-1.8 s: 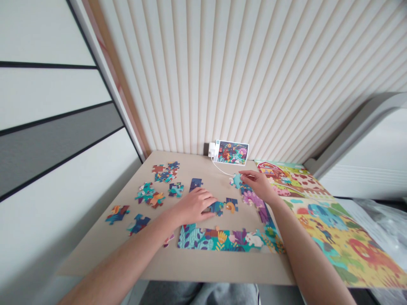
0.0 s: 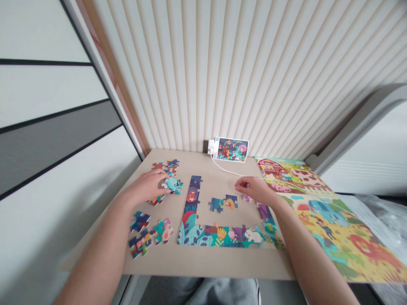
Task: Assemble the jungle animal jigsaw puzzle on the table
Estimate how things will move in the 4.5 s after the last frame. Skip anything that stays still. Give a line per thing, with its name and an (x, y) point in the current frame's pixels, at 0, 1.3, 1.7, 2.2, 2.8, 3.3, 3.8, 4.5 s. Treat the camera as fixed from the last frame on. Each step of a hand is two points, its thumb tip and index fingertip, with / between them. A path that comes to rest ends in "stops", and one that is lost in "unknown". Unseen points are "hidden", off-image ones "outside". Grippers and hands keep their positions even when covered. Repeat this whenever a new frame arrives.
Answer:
light turquoise puzzle piece: (171, 184) (189, 169) (192, 170) (189, 170) stops
blue and green puzzle piece: (216, 204) (216, 204) (214, 204) (213, 202) (220, 192) (223, 186) (216, 186) (204, 180)
left hand: (170, 190)/(170, 181) (188, 175)/(189, 166) (191, 174)/(191, 167) (188, 173)/(189, 167) (187, 183)/(196, 181) (190, 185)/(198, 185) stops
right hand: (238, 188)/(237, 189) (217, 213)/(211, 197) (216, 213)/(210, 199) (216, 210)/(208, 197) (225, 190)/(220, 186) (228, 187)/(224, 182) (222, 187)/(220, 180) (208, 181)/(209, 177)

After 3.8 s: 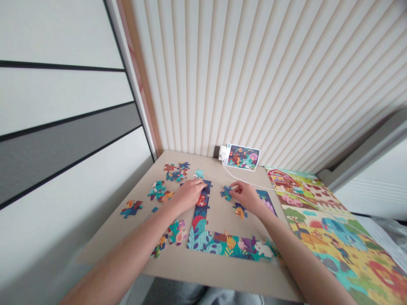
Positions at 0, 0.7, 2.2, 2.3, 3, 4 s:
blue and green puzzle piece: (227, 193) (215, 186) (216, 188) (216, 187) (246, 178) (252, 188)
right hand: (232, 194)/(230, 187) (218, 187)/(219, 183) (219, 194)/(220, 186) (219, 194)/(220, 185) (248, 181)/(247, 173) (253, 187)/(256, 187)

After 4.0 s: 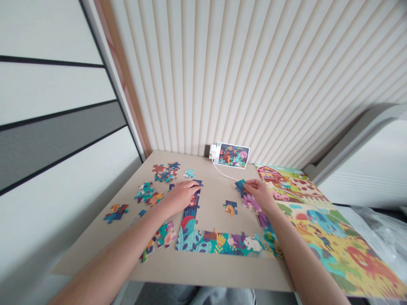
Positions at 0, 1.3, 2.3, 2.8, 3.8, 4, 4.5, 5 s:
blue and green puzzle piece: (242, 186) (235, 189) (224, 192) (211, 203) (202, 191) (203, 192) stops
navy puzzle piece with orange animal: (230, 208) (230, 208) (230, 208) (230, 207) (231, 205) (245, 190) (240, 190) (236, 190)
left hand: (191, 194)/(203, 189) (190, 194)/(203, 189) (191, 191)/(202, 187) (207, 212)/(213, 196) (201, 198)/(206, 185) stops
right hand: (242, 184)/(245, 184) (244, 189)/(241, 183) (229, 198)/(226, 187) (217, 210)/(214, 200) (235, 211)/(228, 195) (245, 197)/(241, 179) (242, 196)/(238, 179) (238, 197)/(235, 183)

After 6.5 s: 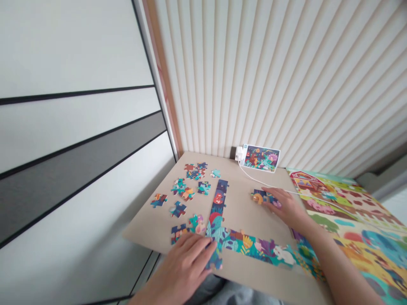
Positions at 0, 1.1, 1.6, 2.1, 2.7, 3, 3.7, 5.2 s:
blue and green puzzle piece: (214, 259) (189, 232) (192, 220) stops
teal and white puzzle piece: (179, 184) (179, 184) (179, 184) (179, 184) (179, 183) (180, 182) (184, 176) (184, 176)
left hand: (208, 260)/(218, 242) (186, 245)/(192, 224) (188, 229)/(194, 211) (179, 191)/(180, 182) (178, 188)/(179, 180) (177, 187)/(178, 179) (182, 181)/(182, 175) (204, 199)/(207, 191)
right hand: (266, 202)/(262, 189) (265, 202)/(260, 191) (266, 202)/(261, 192) (266, 203)/(260, 193) (261, 205)/(256, 195) stops

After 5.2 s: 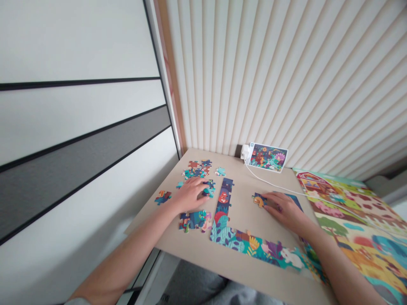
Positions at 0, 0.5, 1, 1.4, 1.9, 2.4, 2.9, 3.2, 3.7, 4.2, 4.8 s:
teal and white puzzle piece: (189, 174) (193, 174) (197, 174) (192, 171) (192, 172) (191, 173) (191, 174) (191, 174) (191, 169) (194, 168) (197, 177)
brown and navy puzzle piece: (198, 173) (199, 172) (204, 172) (204, 173) (203, 173) (205, 175) (209, 176) stops
left hand: (209, 198)/(212, 189) (201, 178)/(201, 169) (202, 177)/(201, 169) (194, 172)/(195, 164) (204, 178)/(205, 169) (205, 179)/(207, 172) (177, 165)/(180, 163) (190, 178)/(188, 170) (192, 172)/(191, 165) (194, 171)/(198, 167) (190, 178)/(195, 180)

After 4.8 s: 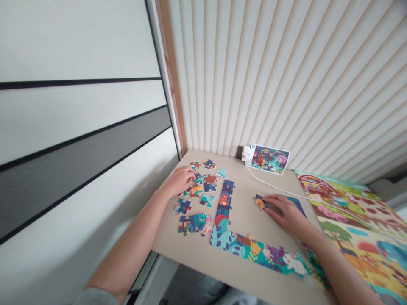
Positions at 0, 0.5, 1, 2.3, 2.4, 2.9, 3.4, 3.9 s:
blue and green puzzle piece: (196, 222) (196, 222) (196, 222) (196, 222) (196, 222) (196, 222) (181, 211) (197, 224)
left hand: (191, 179)/(196, 182) (200, 179)/(199, 175) (191, 165)/(194, 166) (167, 209)/(169, 196) (180, 224)/(184, 208) (194, 230)/(197, 213) (180, 221)/(179, 206) (191, 237)/(194, 219)

